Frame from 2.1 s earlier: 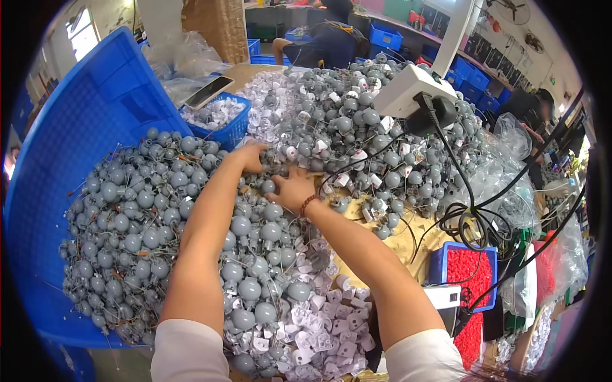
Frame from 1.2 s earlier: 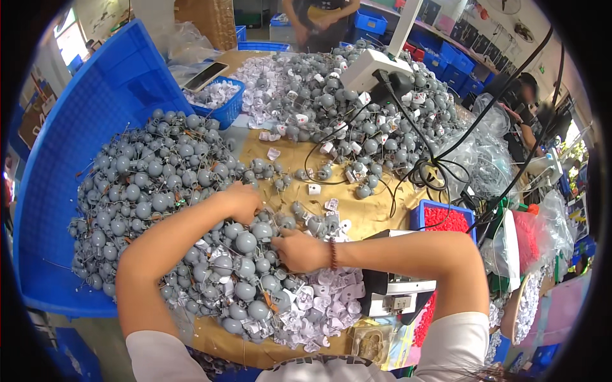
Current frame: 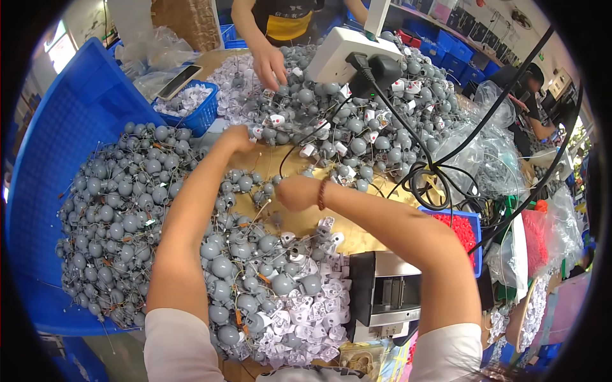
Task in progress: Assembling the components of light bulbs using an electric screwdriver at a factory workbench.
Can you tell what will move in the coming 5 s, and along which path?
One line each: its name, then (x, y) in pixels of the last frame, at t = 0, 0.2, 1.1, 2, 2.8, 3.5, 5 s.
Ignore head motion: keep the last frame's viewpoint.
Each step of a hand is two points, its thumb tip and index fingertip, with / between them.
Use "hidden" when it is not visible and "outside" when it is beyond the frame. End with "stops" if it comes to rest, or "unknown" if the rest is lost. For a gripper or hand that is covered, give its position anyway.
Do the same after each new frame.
white plastic housing: hidden hidden (301, 364) (285, 366) (357, 370) stops
left hand: (247, 143)/(244, 133) (252, 109)/(247, 98) (296, 371)/(309, 365) (286, 370)/(292, 364) (357, 373)/(361, 366) (313, 228)/(314, 223) outside
right hand: (286, 209)/(289, 206) (294, 174)/(298, 173) (335, 302)/(313, 282) (428, 317)/(427, 312) (361, 368)/(363, 367) (367, 373)/(372, 366) outside

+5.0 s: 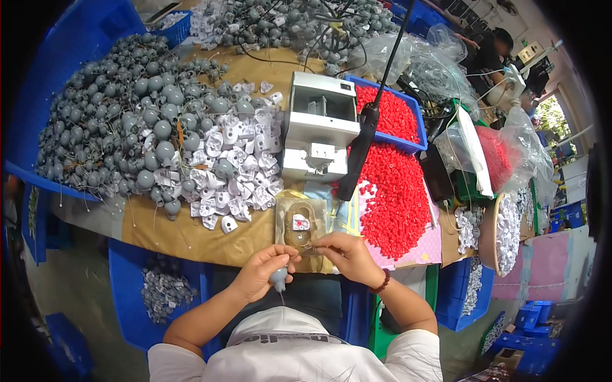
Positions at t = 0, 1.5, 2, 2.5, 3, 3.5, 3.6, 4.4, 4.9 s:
black electric screwdriver: (359, 151) (359, 151) (359, 151) (359, 151) (361, 148) (384, 112) (371, 104) (351, 186) (348, 208)
gray bulb shell with wire: (278, 277) (336, 231) (331, 210) (306, 214) (307, 218) (305, 219) (306, 220) (301, 218) (299, 218)
left hand: (285, 260)/(293, 254) (292, 241)/(301, 223) (292, 240)/(300, 224) (293, 237)/(297, 228) (301, 226)/(303, 213) stops
right hand: (319, 253)/(314, 244) (342, 239)/(341, 225) (327, 220)/(327, 203) (305, 224)/(312, 211) (350, 159)/(364, 144) (339, 119)/(366, 95) (331, 112)/(352, 88) (307, 202)/(324, 173) (304, 219)/(320, 187)

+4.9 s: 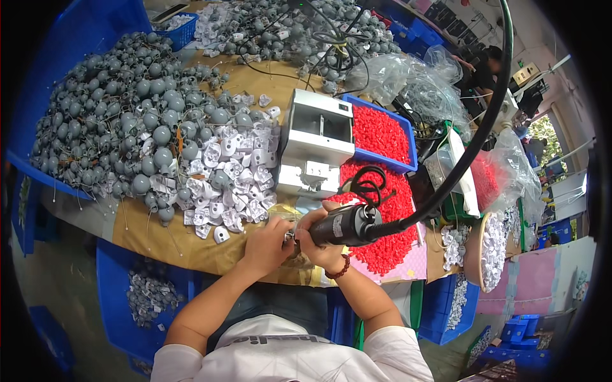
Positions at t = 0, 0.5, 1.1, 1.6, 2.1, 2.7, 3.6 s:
black electric screwdriver: (339, 226) (360, 182) (350, 176) stops
white plastic housing: (221, 235) (221, 235) (221, 235) (221, 235) (272, 257) (293, 235) (292, 235)
left hand: (289, 243)/(289, 228) (290, 244)/(290, 229) (291, 245)/(292, 230) (215, 264)/(213, 246) (266, 265)/(268, 253) (290, 246)/(295, 236) (279, 205)/(286, 194)
right hand: (296, 234)/(313, 205) (348, 191)/(363, 180) (301, 210)/(303, 203) outside (351, 378)/(360, 375) (352, 263)/(348, 254) (296, 244)/(294, 238)

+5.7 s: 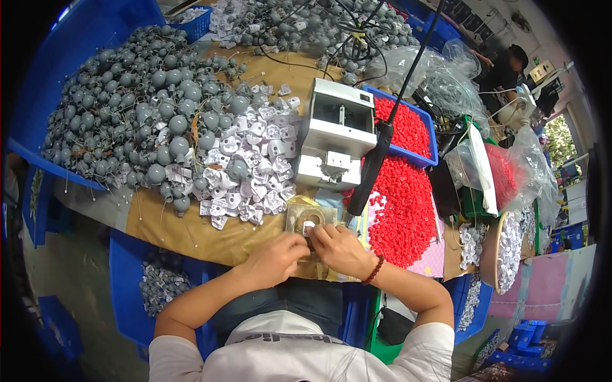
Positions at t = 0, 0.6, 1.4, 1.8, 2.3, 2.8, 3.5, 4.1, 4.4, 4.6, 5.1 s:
black electric screwdriver: (370, 169) (370, 169) (370, 169) (370, 169) (413, 175) (379, 111) (368, 190) (375, 219) (375, 207) (386, 174) (367, 167)
gray bulb shell with wire: hidden (349, 227) (316, 221) (321, 219) (315, 225) (315, 224) (313, 223) (317, 225) (316, 219) (315, 221) (314, 227)
left hand: (294, 261)/(304, 253) (296, 248)/(309, 230) (297, 244)/(304, 234) (308, 235)/(312, 222) (307, 234)/(310, 221) (307, 234)/(310, 221) (308, 233)/(311, 221) (312, 234)/(314, 220) (310, 233)/(312, 217) (307, 234)/(310, 217) (307, 239)/(310, 224)
right hand: (318, 248)/(314, 237) (354, 238)/(349, 225) (315, 230)/(318, 217) (317, 224)/(329, 201) (382, 169)/(411, 153) (344, 117)/(362, 102) (326, 203)/(337, 186) (326, 223)/(332, 220) (327, 217)/(333, 211) (358, 182)/(368, 168) (321, 216)/(321, 210)

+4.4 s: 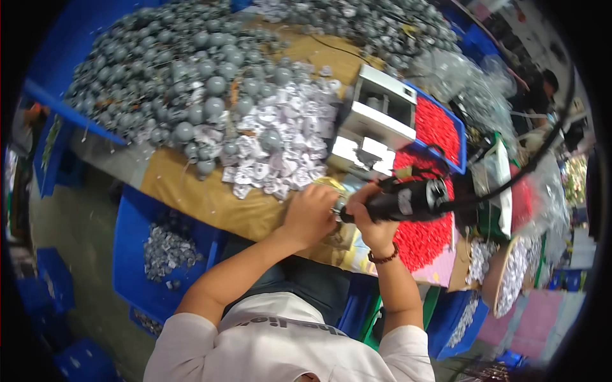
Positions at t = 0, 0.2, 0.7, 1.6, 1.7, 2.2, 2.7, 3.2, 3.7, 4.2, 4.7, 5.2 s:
black electric screwdriver: (402, 202) (417, 171) (400, 161) stops
large blue plastic bin: (167, 252) (167, 252) (167, 252) (167, 252) (161, 254) (168, 263) (168, 264) (169, 267) (174, 262) stops
white plastic housing: hidden hidden hidden hidden hidden hidden hidden hidden hidden (305, 183) (333, 220) (331, 213)
left hand: (331, 218)/(336, 202) (328, 218)/(335, 201) (328, 223)/(334, 209) (199, 264)/(196, 238) (205, 270)/(200, 247) (210, 308)/(202, 295) (206, 313)/(203, 305) (211, 316)/(207, 308) (210, 283)/(207, 273) (293, 192)/(302, 181) (323, 226)/(328, 218) (304, 199)/(319, 186)
right hand: (354, 203)/(361, 198) (389, 174)/(401, 162) (346, 202)/(346, 196) (397, 205)/(398, 199) (393, 199)/(394, 193) (396, 198)/(398, 196) (398, 195)/(399, 191) (399, 194)/(399, 192) (398, 195)/(399, 193) (388, 214)/(387, 207) (352, 222)/(357, 218) (336, 223)/(336, 217)

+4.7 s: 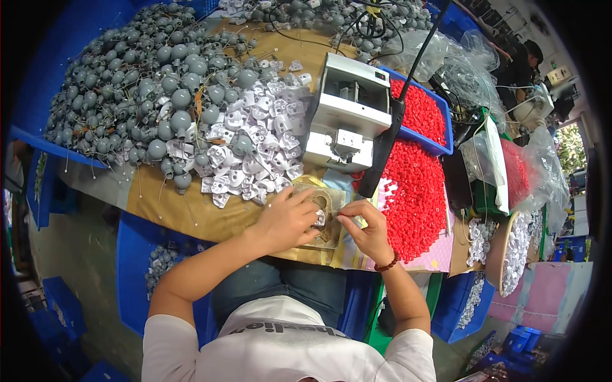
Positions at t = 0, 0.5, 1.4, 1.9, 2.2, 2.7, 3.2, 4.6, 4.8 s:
small red plastic insert: (338, 216) (330, 215) (315, 213) (315, 213) (315, 213) (315, 213) (315, 213) (315, 213) hidden
gray bulb shell with wire: hidden hidden (254, 36) (241, 78) (237, 79) (240, 93) (235, 94) (298, 245) (299, 233)
left hand: (309, 225)/(313, 217) (282, 201)/(296, 186) (256, 57)/(258, 22) (245, 95)/(247, 62) (244, 93)/(239, 55) (244, 115)/(244, 73) (241, 115)/(239, 78) (306, 250)/(302, 235) (304, 242)/(300, 220)
right hand: (338, 219)/(343, 214) (322, 221)/(321, 215) (353, 194)/(356, 180) (326, 181)/(324, 167) (319, 175)/(316, 162) (271, 147)/(266, 108) (266, 147)/(274, 108) (324, 234)/(318, 225) (323, 226)/(316, 212)

